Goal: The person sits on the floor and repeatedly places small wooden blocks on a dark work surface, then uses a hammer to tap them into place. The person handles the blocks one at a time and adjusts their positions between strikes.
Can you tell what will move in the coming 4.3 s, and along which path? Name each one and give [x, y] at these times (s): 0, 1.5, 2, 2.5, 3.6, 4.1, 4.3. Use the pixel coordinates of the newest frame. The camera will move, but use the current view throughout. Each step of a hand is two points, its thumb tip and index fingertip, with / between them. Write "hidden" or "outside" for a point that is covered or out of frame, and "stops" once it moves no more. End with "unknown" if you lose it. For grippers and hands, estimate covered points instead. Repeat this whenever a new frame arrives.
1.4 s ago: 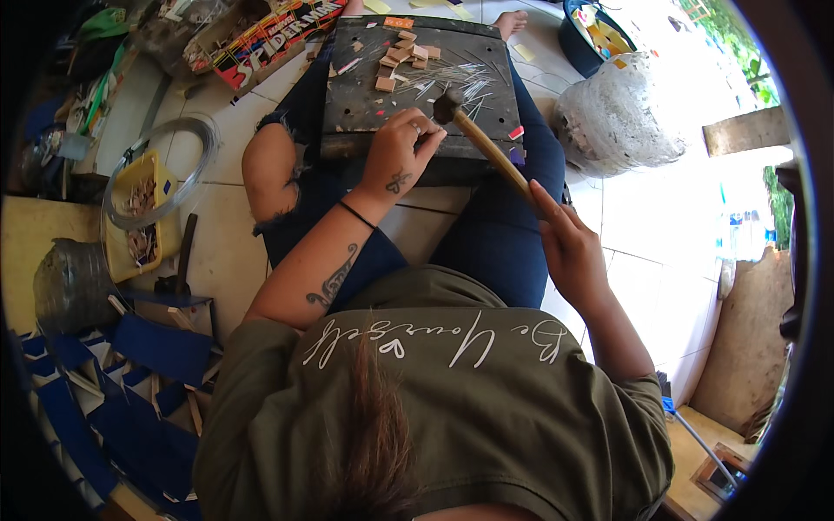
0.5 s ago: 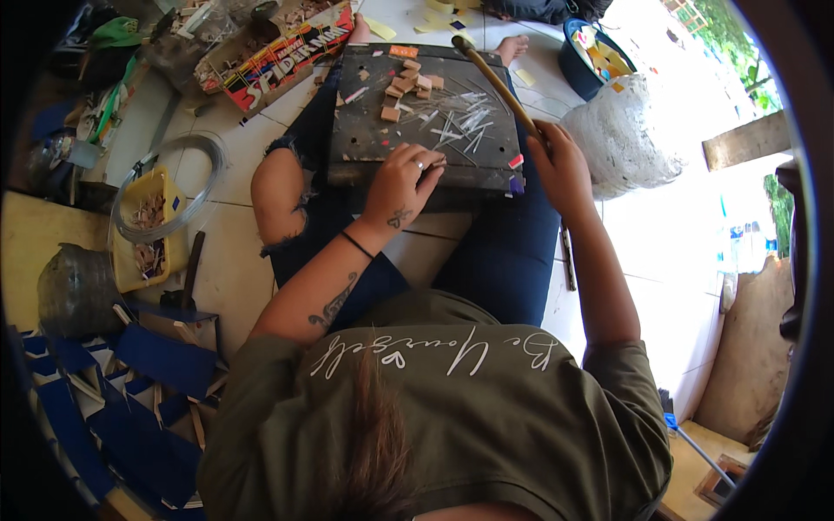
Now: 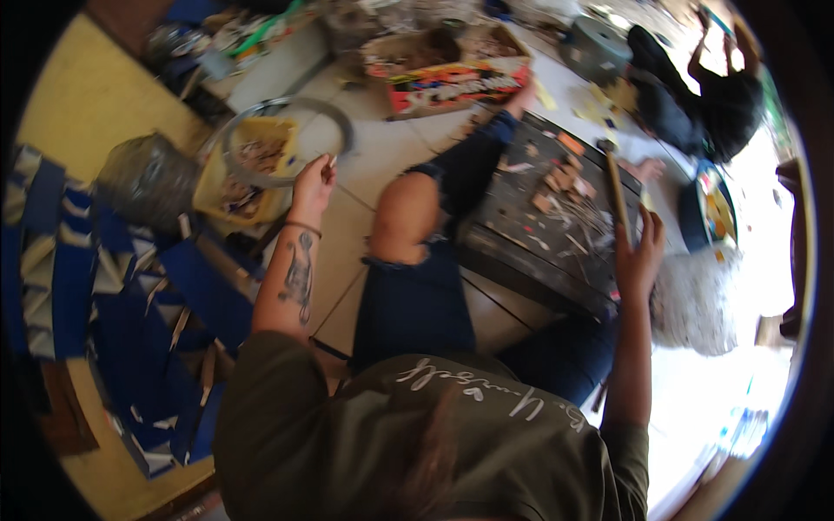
small wooden block: hidden [571, 182] [541, 247] [547, 263] [546, 260] [550, 267] [551, 267]
short metal wire pin: hidden [596, 220] [590, 239] [561, 263] [553, 257] [578, 258] [569, 265]
left hand: [320, 153]/[325, 155] [574, 191]/[571, 185] [539, 252]/[544, 229] [543, 267]/[543, 258] [548, 274]/[548, 265] stops
right hand: [623, 228]/[642, 203] [598, 226]/[600, 225] [594, 245]/[597, 241] [569, 256]/[574, 253] [554, 267]/[559, 261] [582, 260]/[587, 257] [574, 266]/[579, 263]

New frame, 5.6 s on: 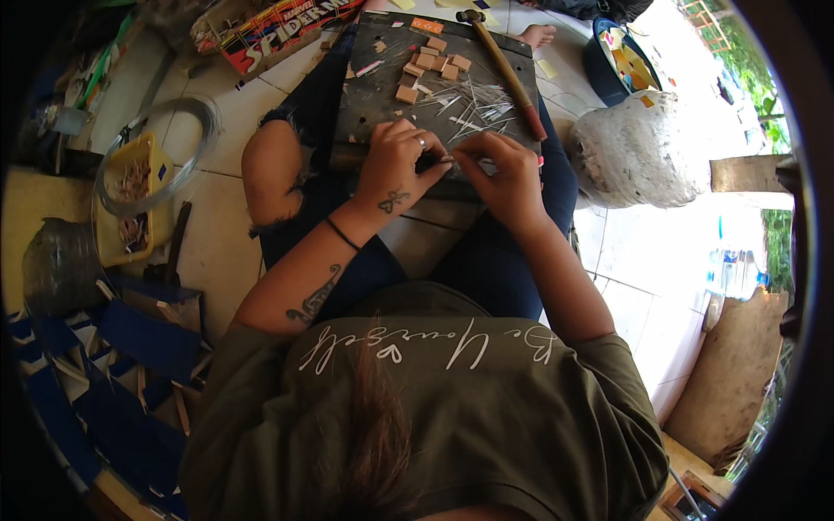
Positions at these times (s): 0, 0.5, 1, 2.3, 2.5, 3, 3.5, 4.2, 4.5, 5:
wooden-handled hammer: [504, 70] [505, 69] [535, 73] [516, 184] [508, 186] [528, 106] [522, 98] stops
small wooden block: [446, 159] [445, 149] [444, 148] [441, 147] [439, 147] [442, 139] [477, 159] [447, 142] [430, 139] [432, 144]
short metal wire pin: [452, 152] hidden hidden [451, 136] [457, 138] [471, 145] [487, 153] hidden hidden hidden
left hand: [444, 165]/[438, 159] [452, 155]/[444, 156] [451, 153]/[445, 154] [448, 151]/[438, 153] [447, 150]/[438, 152] [448, 146]/[448, 145] [483, 174]/[477, 171] [449, 118]/[460, 140] [429, 117]/[443, 132] [433, 125]/[440, 137]
right hand: [460, 157]/[462, 150] [505, 94]/[525, 74] [537, 128]/[525, 120] [547, 263]/[553, 220] [539, 262]/[542, 219] [547, 170]/[550, 135] [492, 152]/[494, 137] [557, 324]/[662, 314] [749, 345]/[726, 335] [498, 78]/[543, 32]

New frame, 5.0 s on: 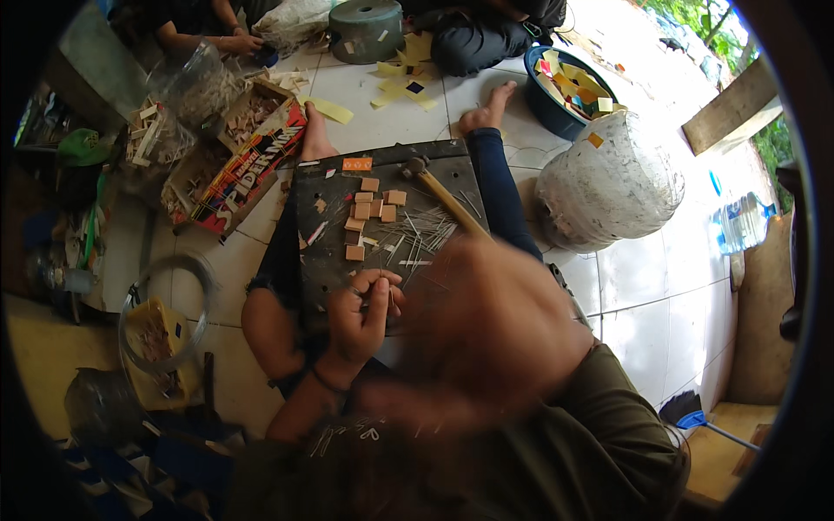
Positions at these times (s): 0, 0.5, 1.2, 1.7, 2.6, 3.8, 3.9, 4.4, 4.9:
wooden-handled hammer: [457, 211] [457, 211] [457, 211] [462, 212] [464, 323] [460, 192] [444, 195] [421, 217] [421, 217]
small wooden block: [390, 297] [411, 292] [411, 302] [397, 288] [399, 275] [371, 275] [318, 282] hidden hidden
left hand: [385, 281]/[396, 285] [414, 289]/[415, 294] [418, 300]/[416, 308] [405, 290]/[398, 285] [409, 274]/[400, 281] [381, 277]/[378, 279] [316, 277]/[321, 280] [217, 305]/[214, 295] [359, 247]/[345, 242]
right hand: [368, 348]/[396, 282] [409, 269]/[410, 274] [409, 270]/[413, 290] [480, 248]/[493, 224] [519, 355]/[504, 325] [497, 206]/[495, 182] [487, 209]/[484, 183] [489, 222]/[488, 188] [430, 226]/[434, 215]

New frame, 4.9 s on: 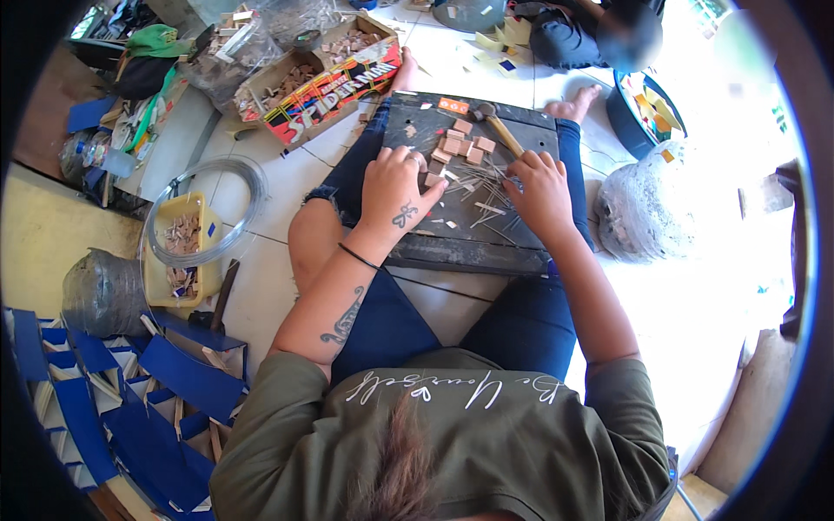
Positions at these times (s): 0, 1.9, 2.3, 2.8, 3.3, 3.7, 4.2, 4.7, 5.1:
wooden-handled hammer: [512, 143] [512, 143] [512, 143] [512, 143] [527, 162] [541, 200] [520, 242] [528, 235] [518, 243]
small wooden block: [431, 180] [455, 202] stops
left hand: [435, 183]/[423, 174] [462, 209]/[450, 206] [463, 208]/[451, 206] [461, 199]/[453, 197] stops
right hand: [506, 185]/[511, 176] [469, 195]/[473, 190] [469, 194]/[473, 190] [466, 194]/[471, 186] [547, 190]/[555, 173] [570, 253]/[563, 230] [560, 302]/[554, 263] [560, 298]/[556, 257] [559, 295]/[554, 255]

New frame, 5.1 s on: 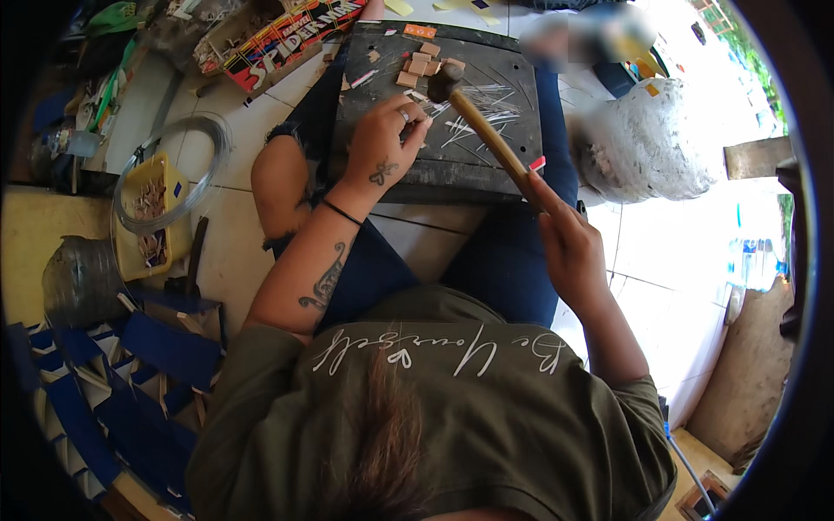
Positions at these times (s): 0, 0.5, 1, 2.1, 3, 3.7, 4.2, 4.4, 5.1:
wooden-handled hammer: [494, 141] [498, 136] [527, 79] [498, 61] [498, 61] [498, 61] [498, 61] [513, 74] [467, 113]
small wooden block: [421, 116] [422, 116] [391, 108] hidden hidden hidden hidden hidden hidden
small wooden block: hidden hidden hidden [410, 106] [430, 118] [430, 118] [426, 108] stops
short metal wire pin: hidden hidden hidden [468, 95] [440, 110] [436, 112] [437, 104] [437, 104] hidden
left hand: [427, 120]/[422, 122] [426, 120]/[421, 122] [389, 107]/[386, 108] [415, 114]/[411, 94] [431, 126]/[429, 119] [430, 127]/[426, 123] [431, 112]/[426, 109] stops
right hand: [545, 218]/[536, 170] [547, 216]/[541, 170] [557, 143]/[558, 102] [476, 99]/[476, 92] [445, 107]/[449, 102] [440, 111]/[445, 105] [459, 96]/[470, 73] [525, 105]/[534, 85] [536, 191]/[523, 138]

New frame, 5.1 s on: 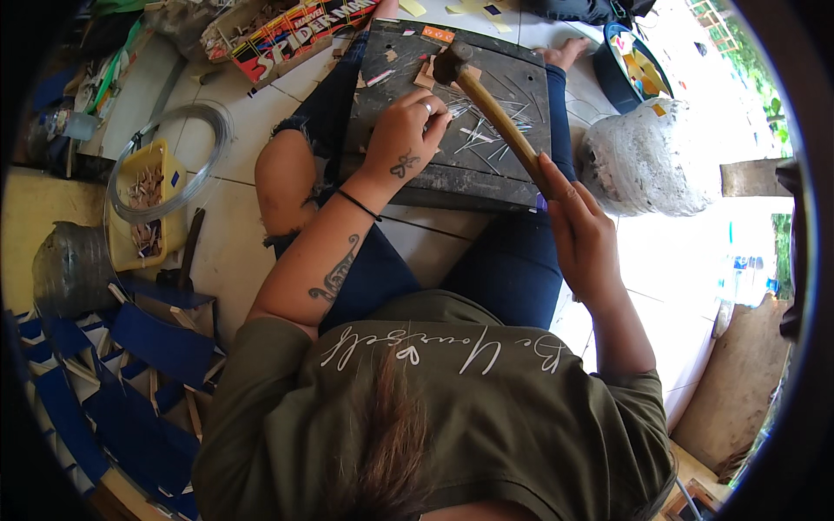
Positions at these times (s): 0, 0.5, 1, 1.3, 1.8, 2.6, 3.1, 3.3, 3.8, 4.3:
wooden-handled hammer: [504, 128] [507, 120] [502, 131] [539, 116] [526, 151] [520, 147] [524, 147] [523, 148] [524, 136] [518, 138]
small wooden block: [443, 112] [442, 112] [441, 112] [420, 102] [403, 123] [420, 120] [426, 115] stops
left hand: [446, 116]/[441, 117] [446, 117]/[440, 119] [447, 118]/[441, 119] [426, 107]/[420, 108] [407, 127]/[406, 110] [426, 126]/[422, 120] [433, 121]/[427, 120] stops
right hand: [548, 204]/[541, 152] [557, 202]/[546, 149] [556, 202]/[544, 153] [566, 198]/[563, 155] [547, 218]/[544, 181] [539, 209]/[540, 174] [543, 213]/[545, 176] [541, 214]/[543, 176] [546, 217]/[543, 173] [543, 214]/[541, 170]

